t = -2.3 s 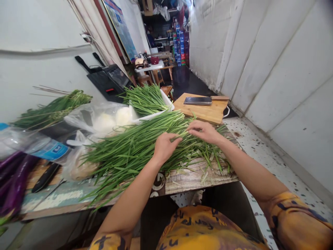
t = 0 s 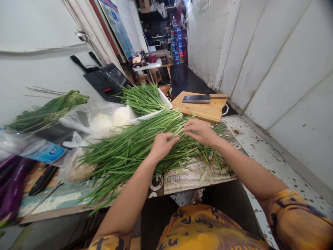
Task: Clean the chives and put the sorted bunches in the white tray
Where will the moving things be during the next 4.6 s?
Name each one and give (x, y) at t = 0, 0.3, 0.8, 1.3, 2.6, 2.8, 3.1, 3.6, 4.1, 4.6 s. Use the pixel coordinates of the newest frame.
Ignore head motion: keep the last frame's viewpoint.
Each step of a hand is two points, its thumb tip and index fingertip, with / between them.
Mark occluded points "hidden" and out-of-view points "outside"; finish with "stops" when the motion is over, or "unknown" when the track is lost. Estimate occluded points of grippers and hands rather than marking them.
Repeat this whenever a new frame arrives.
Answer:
left hand: (179, 137)/(180, 138) (180, 137)/(180, 139) (178, 138)/(178, 140) (176, 135)/(177, 138) (181, 139)/(181, 139) (182, 141)/(183, 140) (182, 139)/(182, 141) (180, 140)/(181, 144) stops
right hand: (184, 133)/(182, 132) (180, 137)/(179, 137) (183, 138)/(181, 137) (196, 121)/(200, 126) (188, 140)/(188, 141) (186, 136)/(184, 134) (183, 138)/(183, 136) (189, 133)/(188, 134) (191, 127)/(191, 125) (185, 133)/(184, 137)

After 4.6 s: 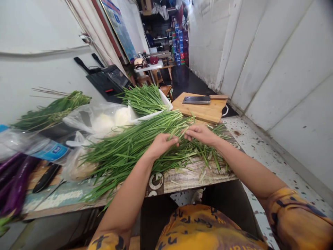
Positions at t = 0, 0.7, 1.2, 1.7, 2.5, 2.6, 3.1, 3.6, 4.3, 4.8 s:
left hand: (180, 139)/(179, 145) (175, 133)/(175, 141) (182, 143)/(180, 147) (179, 140)/(177, 145) (175, 138)/(175, 141) (175, 138)/(175, 141) (173, 133)/(171, 136) (179, 139)/(179, 141) (178, 140)/(177, 140) (177, 138)/(177, 138)
right hand: (184, 133)/(184, 138) (189, 156)/(190, 155) (184, 138)/(184, 138) (191, 130)/(190, 127) (185, 130)/(181, 125) (185, 129)/(182, 128) (187, 131)/(187, 131) (182, 134)/(183, 133) (184, 137)/(184, 135) (187, 125)/(190, 130)

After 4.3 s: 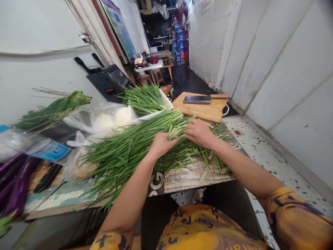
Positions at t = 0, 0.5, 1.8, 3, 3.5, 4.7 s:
left hand: (178, 140)/(178, 140) (178, 138)/(178, 138) (176, 135)/(175, 134) (177, 135)/(176, 135) (177, 133)/(176, 135) (177, 134)/(176, 132)
right hand: (184, 136)/(185, 135) (188, 124)/(191, 130) (180, 130)/(180, 131) (182, 129)/(186, 135) (192, 122)/(195, 128) (180, 134)/(183, 136)

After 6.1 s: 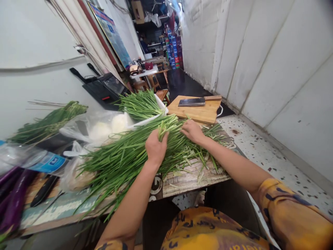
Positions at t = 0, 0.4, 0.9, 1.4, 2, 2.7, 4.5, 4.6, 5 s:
bunch of green chives: (134, 160) (134, 161) (138, 162) (135, 161) (138, 160) (138, 161) hidden (85, 79) (135, 155)
left hand: (166, 133)/(164, 131) (166, 133)/(166, 134) (172, 137)/(172, 139) (166, 133)/(167, 133) (172, 137)/(172, 135) (171, 138)/(171, 139) unknown
right hand: (181, 130)/(179, 130) (178, 131)/(178, 133) (182, 124)/(186, 129) (179, 131)/(180, 132) (179, 132)/(180, 134) (179, 138)/(180, 138) (172, 140)/(166, 127) (173, 137)/(167, 123) (186, 135)/(184, 136)

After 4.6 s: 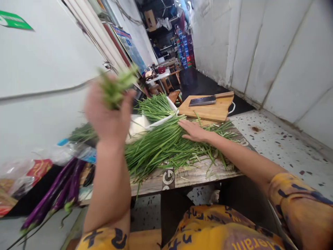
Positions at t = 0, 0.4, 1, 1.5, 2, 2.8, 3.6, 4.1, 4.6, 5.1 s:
bunch of green chives: (114, 94) (151, 151) stops
left hand: (147, 104)/(135, 91) (182, 138)/(180, 139) (185, 137)/(185, 141) (185, 138)/(184, 133) (184, 136)/(182, 134) (185, 138)/(185, 134) (180, 132)/(180, 133) (184, 136)/(184, 133) (186, 137)/(184, 133) (185, 136)/(183, 136)
right hand: (184, 135)/(178, 123) (196, 133)/(194, 134) (191, 125)/(193, 127) (191, 136)/(192, 135) (192, 121)/(199, 126) (188, 127)/(193, 134) (195, 133)/(195, 134) (191, 127)/(190, 126) (188, 125)/(189, 127) (186, 132)/(185, 131)

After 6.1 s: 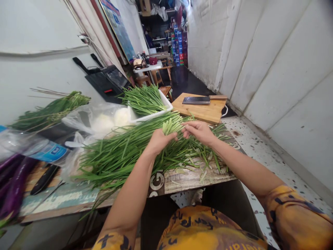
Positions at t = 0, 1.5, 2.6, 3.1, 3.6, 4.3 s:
left hand: (179, 133)/(177, 136) (182, 135)/(181, 130) (183, 135)/(181, 132) (182, 135)/(181, 131) (174, 128)/(173, 126) (181, 134)/(180, 131)
right hand: (185, 127)/(181, 126) (190, 121)/(191, 124) (198, 120)/(199, 123) (184, 131)/(184, 132) (188, 130)/(189, 128) (188, 126)/(187, 126)

